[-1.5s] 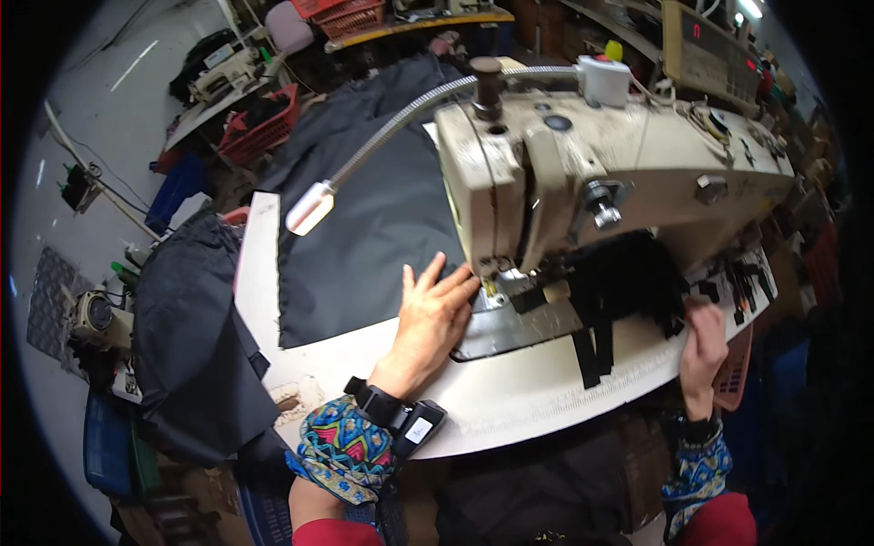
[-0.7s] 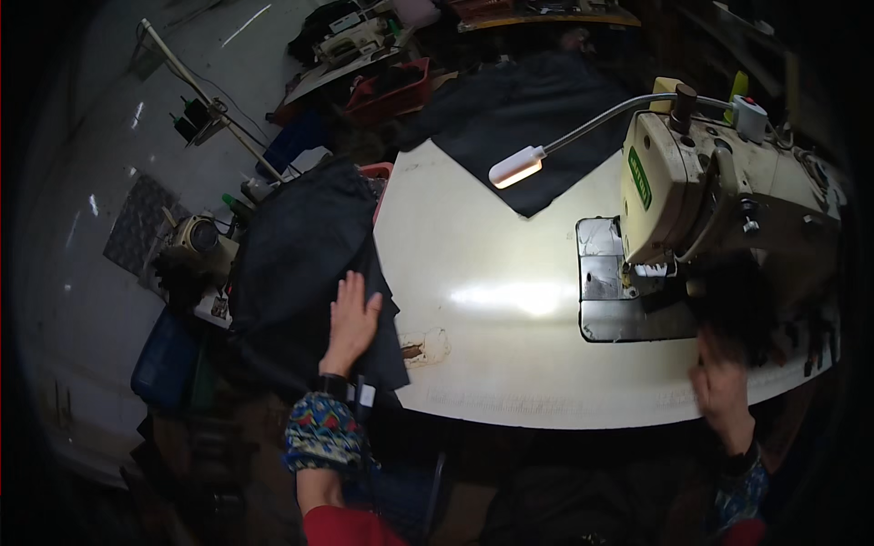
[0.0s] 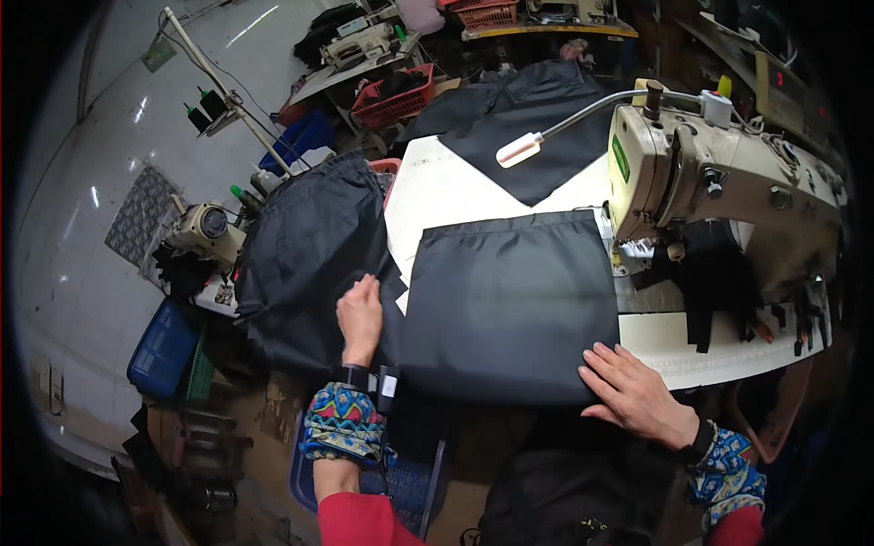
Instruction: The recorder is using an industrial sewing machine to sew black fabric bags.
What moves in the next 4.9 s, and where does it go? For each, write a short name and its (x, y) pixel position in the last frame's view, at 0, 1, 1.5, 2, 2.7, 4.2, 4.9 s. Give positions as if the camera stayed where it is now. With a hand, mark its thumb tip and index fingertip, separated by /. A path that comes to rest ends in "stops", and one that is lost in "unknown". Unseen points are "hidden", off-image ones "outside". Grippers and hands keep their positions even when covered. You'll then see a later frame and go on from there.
black fabric bag: (508, 307) (489, 321) (522, 324) (527, 333) (538, 325) (542, 291) (547, 327)
left hand: (374, 281)/(371, 277) (525, 334)/(530, 311) (577, 338)/(587, 309) (576, 328)/(571, 312) (580, 301)/(579, 293) (604, 325)/(619, 298) (564, 487)/(577, 426)
right hand: (585, 415)/(586, 372) (557, 402)/(565, 369) (564, 442)/(579, 411) (564, 455)/(571, 423) (619, 347)/(606, 320) (783, 329)/(785, 301) (569, 459)/(571, 458)

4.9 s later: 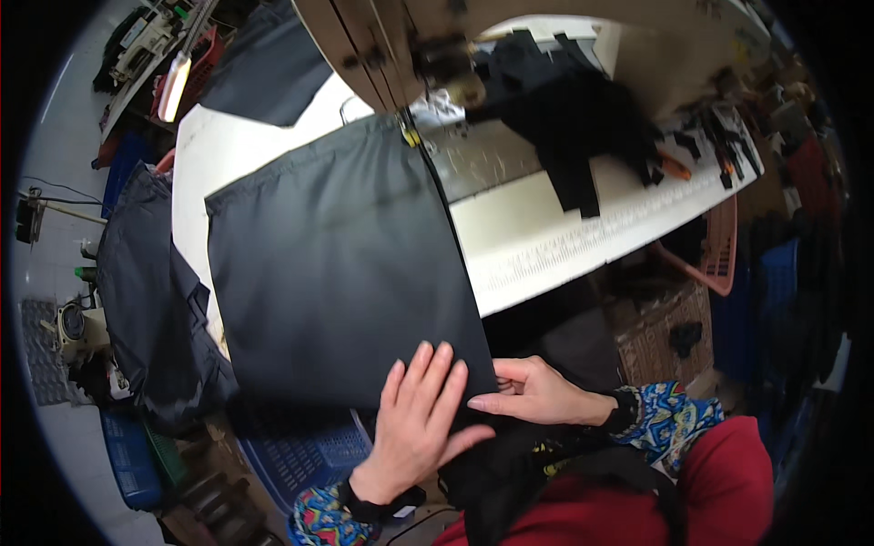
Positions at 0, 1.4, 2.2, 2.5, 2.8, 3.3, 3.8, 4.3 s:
black fabric bag: (348, 273) (324, 251) (312, 208) (311, 177) (296, 158) (298, 165) (298, 165) (296, 155)
short black webbing strip: (567, 186) (567, 186) (567, 186) (567, 186) (513, 228) (484, 332) (485, 335) (441, 270)
left hand: (485, 431)/(457, 366) (448, 275)/(442, 234) (433, 320)/(446, 280) (409, 260)/(425, 234) (399, 242)/(420, 199) (471, 348)/(480, 340) (473, 355)/(482, 349) (427, 291)/(428, 278)
right hand: (468, 404)/(475, 397) (517, 402)/(504, 392) (484, 292)/(469, 272) (557, 268)/(556, 247) (523, 308)/(520, 274) (512, 369)/(495, 358) (495, 341)/(501, 336) (461, 201)/(461, 194)

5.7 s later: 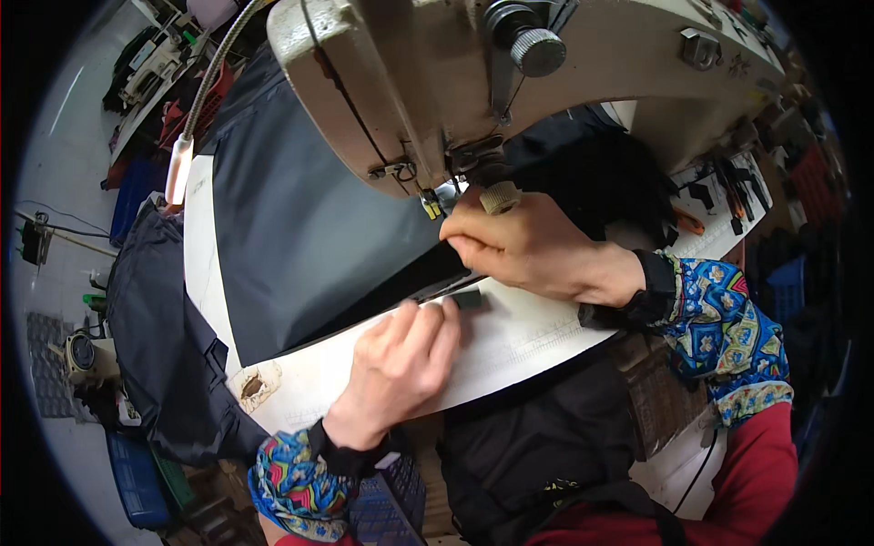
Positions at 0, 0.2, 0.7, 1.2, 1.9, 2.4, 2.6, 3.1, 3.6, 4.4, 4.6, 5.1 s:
black fabric bag: (314, 212) (304, 216) (315, 220) (306, 195) (298, 178) (185, 216) (219, 270) (320, 359) (338, 359) (354, 335) (359, 320) (345, 315)
short black webbing strip: (466, 300) (451, 270) (454, 263) (444, 233) hidden hidden hidden hidden hidden hidden hidden hidden
left hand: (438, 327)/(449, 305) (420, 279)/(425, 259) (420, 289)/(435, 266) (417, 260)/(427, 238) (400, 219)/(404, 175) (179, 335)/(169, 324) (191, 432)/(176, 413) (317, 404)/(308, 368) (415, 272)/(412, 262) (417, 226)/(411, 219) (414, 203)/(409, 190) (456, 295)/(462, 254)
right hand: (462, 246)/(455, 236) (485, 256)/(480, 247) (491, 258)/(460, 236) (712, 185)/(704, 159) (726, 210)/(716, 182) (523, 352)/(493, 343) (472, 381)/(430, 372) (430, 402)/(410, 379) (481, 420)/(449, 399) (489, 274)/(459, 255) (492, 253)/(461, 233) (726, 198)/(729, 158)

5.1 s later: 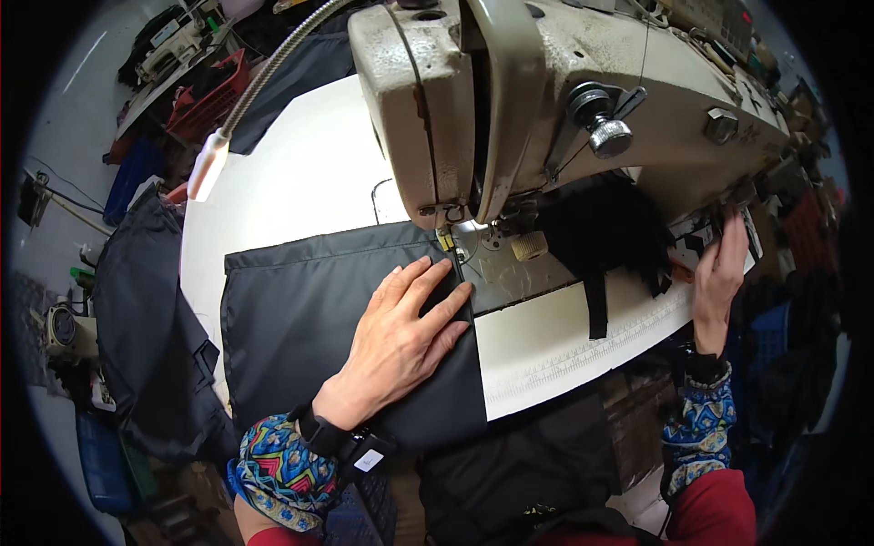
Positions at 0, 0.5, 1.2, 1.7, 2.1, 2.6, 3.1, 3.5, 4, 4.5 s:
black fabric bag: (348, 334) (344, 339) (382, 405) (363, 368) (353, 318) (352, 303) (339, 262) (335, 255) stops
short black webbing strip: (597, 308) (597, 308) (597, 308) (597, 308) (597, 308) (597, 308) (597, 308) (505, 406) (468, 439) (482, 423)
short black webbing strip: hidden hidden hidden hidden hidden hidden hidden (494, 376) (529, 338) (543, 345)
left hand: (458, 324)/(468, 286) (454, 335)/(456, 287) (483, 537)/(484, 522) (478, 402)/(478, 367) (469, 369)/(466, 330) (457, 431)/(467, 389) (422, 341)/(441, 321) (473, 420)/(468, 406) (452, 418)/(457, 406) (463, 424)/(467, 421)
right hand: (719, 248)/(725, 211) (633, 351)/(616, 333) (519, 515)/(504, 509) (523, 497)/(508, 494) (518, 462)/(505, 453) (504, 399)/(489, 384) (589, 366)/(596, 334) (536, 430)/(522, 418) (527, 406)/(517, 373) (501, 435)/(503, 422)

